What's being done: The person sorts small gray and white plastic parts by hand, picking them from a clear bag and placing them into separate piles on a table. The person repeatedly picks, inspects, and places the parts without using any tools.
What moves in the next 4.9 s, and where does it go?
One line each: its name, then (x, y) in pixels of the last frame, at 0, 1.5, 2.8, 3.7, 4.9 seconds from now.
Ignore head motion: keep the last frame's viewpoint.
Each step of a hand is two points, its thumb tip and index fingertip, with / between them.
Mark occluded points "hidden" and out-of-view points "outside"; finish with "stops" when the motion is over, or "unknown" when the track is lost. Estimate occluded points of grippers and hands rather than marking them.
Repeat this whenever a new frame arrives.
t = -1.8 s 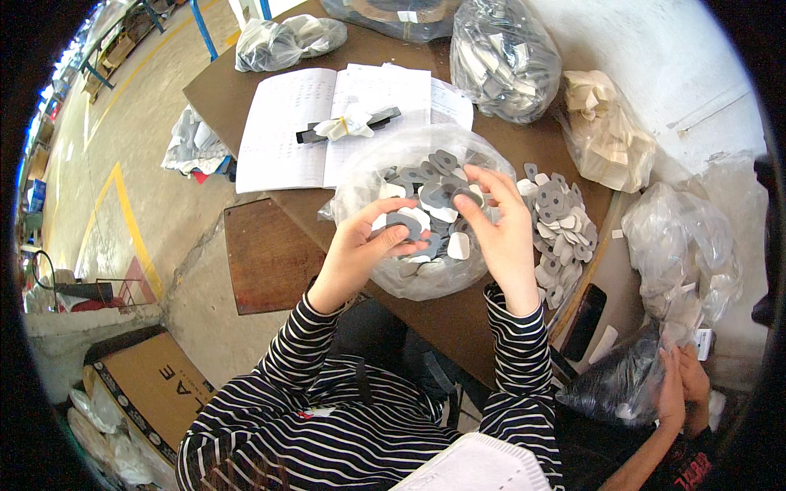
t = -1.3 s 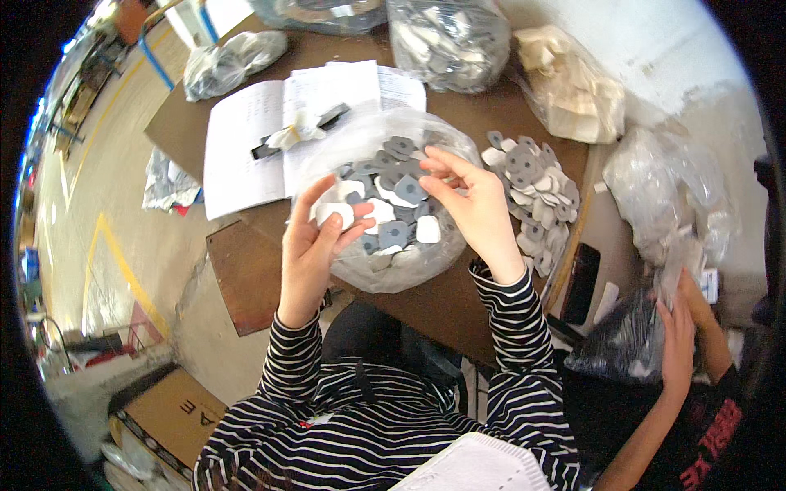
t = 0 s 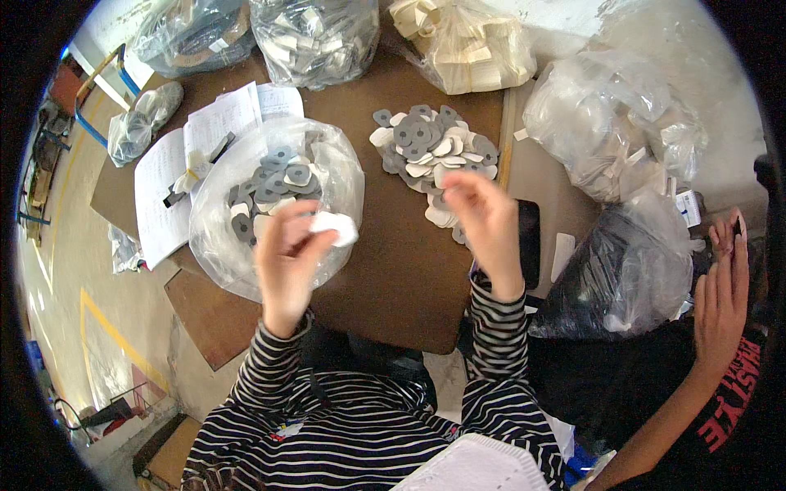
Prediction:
small stack of gray and white plastic parts: (332, 228) (262, 233) (237, 239) (247, 243) (244, 249)
left hand: (328, 234)/(321, 213) (265, 237)/(277, 213) (238, 238)/(236, 224) (267, 247)/(277, 228) (263, 245)/(270, 231)
right hand: (447, 193)/(447, 175) (278, 239)/(266, 205) (267, 206)/(258, 191) (255, 223)/(245, 211) (258, 231)/(250, 223)

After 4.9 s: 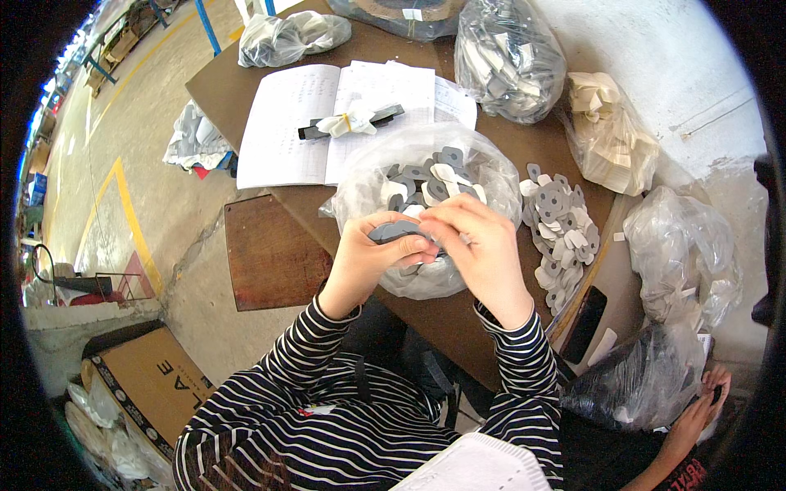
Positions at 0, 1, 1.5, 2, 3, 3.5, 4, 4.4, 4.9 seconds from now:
small stack of gray and white plastic parts: (400, 232) (414, 229) (414, 234) (386, 210) hidden hidden hidden hidden hidden
thick stack of gray plastic parts: hidden hidden hidden hidden hidden (544, 194) (547, 199) (609, 226) (527, 301)
left hand: (423, 239)/(427, 227) (394, 220)/(421, 216) (397, 221)/(426, 213) (374, 186)/(408, 174) (350, 186)/(360, 143) (469, 283)/(494, 260) (477, 297)/(502, 282) (494, 329)/(515, 322) (533, 287)/(542, 272)
right hand: (431, 226)/(428, 215) (443, 219)/(441, 208) (428, 230)/(422, 211) (609, 465)/(647, 469) unknown

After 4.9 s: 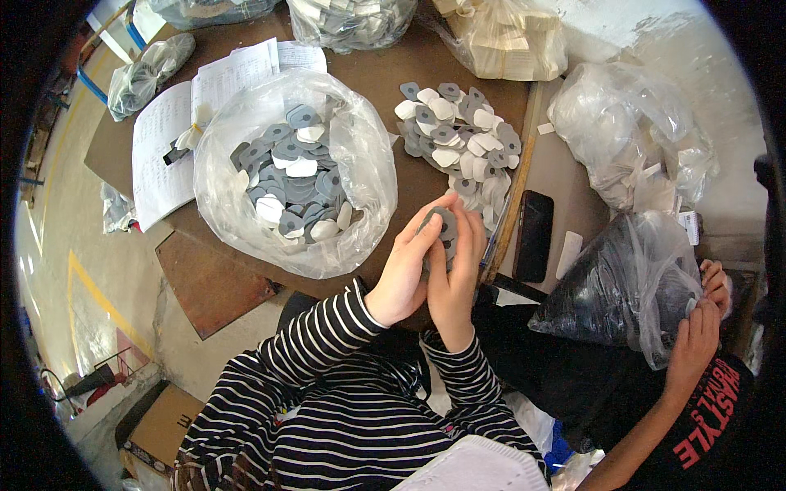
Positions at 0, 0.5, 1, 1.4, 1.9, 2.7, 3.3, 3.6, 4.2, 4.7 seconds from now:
thick stack of gray plastic parts: (438, 233) (423, 247) (288, 208) (222, 216) (245, 227) (235, 217) (247, 226) stops
left hand: (435, 216)/(448, 195) (444, 272)/(439, 212) (312, 210)/(290, 163) (228, 206)/(217, 170) (258, 221)/(273, 182) (223, 205)/(251, 174) (241, 208)/(267, 179) (231, 221)/(259, 178) (250, 221)/(268, 191) (252, 206)/(261, 196)
right hand: (437, 238)/(455, 207) (439, 233)/(451, 216) (348, 179)/(332, 152) (259, 159)/(256, 144) (238, 211)/(242, 192) (290, 141)/(275, 119) (281, 150)/(270, 129) (294, 145)/(282, 117) (258, 193)/(248, 182) (280, 169)/(274, 161)

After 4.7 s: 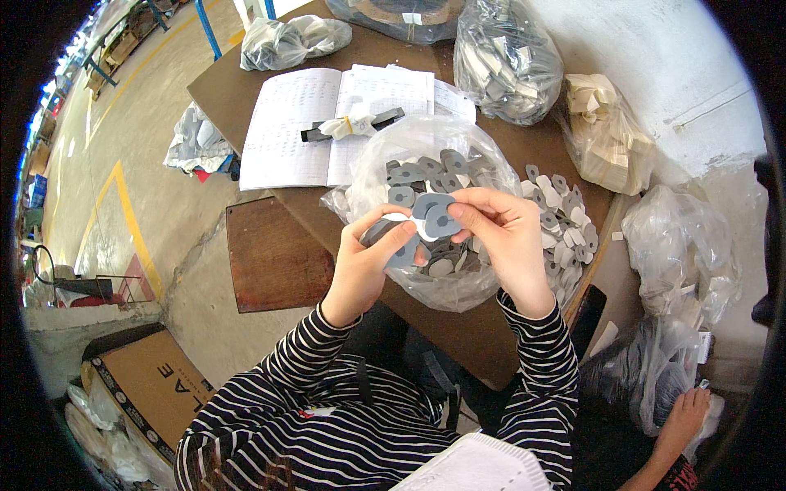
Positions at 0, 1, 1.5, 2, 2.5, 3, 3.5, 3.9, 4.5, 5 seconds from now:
thick stack of gray plastic parts: (394, 239) (398, 226) (398, 222) (392, 228) (388, 234) (404, 238) (402, 227) (400, 226) (385, 231) (390, 225)
left hand: (410, 225)/(417, 219) (415, 221)/(422, 204) (406, 220)/(410, 209) (402, 218)/(417, 208) (403, 220)/(421, 212) (399, 214)/(424, 223) (414, 228)/(430, 218) (421, 234)/(426, 225) (397, 214)/(416, 197) (410, 218)/(410, 229)
right hand: (453, 206)/(446, 197) (435, 217)/(435, 206) (450, 194)/(451, 167) (463, 185)/(462, 169) (456, 193)/(449, 176) (409, 244)/(407, 217) (434, 215)/(427, 202) (439, 210)/(435, 197) (460, 191)/(456, 166) (461, 186)/(458, 156)

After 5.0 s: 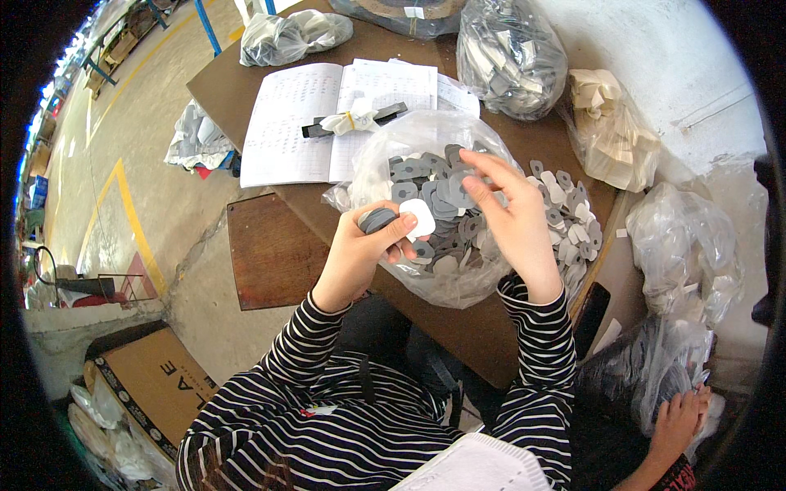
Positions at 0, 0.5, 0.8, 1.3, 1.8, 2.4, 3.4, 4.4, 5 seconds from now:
thick stack of gray plastic parts: (394, 222) (393, 236) (410, 224) (407, 222) (396, 220) (402, 227) (401, 236) (382, 244) (410, 241)
left hand: (414, 215)/(414, 226) (405, 215)/(425, 200) (422, 220)/(429, 205) (404, 217)/(424, 203) (412, 221)/(418, 213) (412, 224)/(424, 218) (413, 228)/(431, 213) (393, 225)/(376, 174) (426, 237)/(429, 203)
right hand: (466, 183)/(463, 153) (470, 189)/(461, 181) (430, 226)/(432, 198) (427, 222)/(428, 201) (450, 205)/(452, 167) (439, 212)/(435, 195) (453, 201)/(443, 188) (437, 189)/(438, 166) (562, 224)/(567, 210)

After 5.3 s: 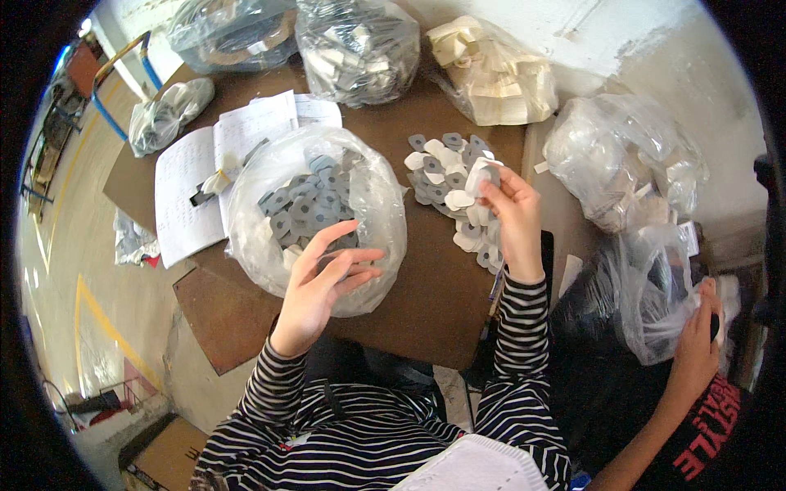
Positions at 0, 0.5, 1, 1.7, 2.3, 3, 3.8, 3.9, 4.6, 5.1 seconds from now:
small bunch of gray and white plastic parts: (484, 178) (345, 232) (286, 239) (278, 244) (271, 238) hidden hidden hidden hidden hidden
few gray and white plastic parts: hidden hidden hidden hidden hidden (472, 225) (503, 223) (458, 254) (348, 205) hidden
left hand: (346, 251)/(353, 220) (317, 237)/(332, 216) (277, 243)/(290, 226) (270, 243)/(275, 236) (271, 236)/(269, 194) (288, 231)/(302, 224) (433, 257)/(447, 254) (439, 241)/(460, 237) (318, 246)/(327, 214) (256, 236)/(257, 209)
right hand: (483, 181)/(482, 164) (356, 240)/(342, 218) (306, 227)/(303, 220) (309, 213)/(312, 199) (323, 208)/(325, 193) (462, 232)/(472, 199) (499, 221)/(495, 207) (466, 248)/(456, 231) (354, 204)/(346, 199) (317, 209)/(320, 180)

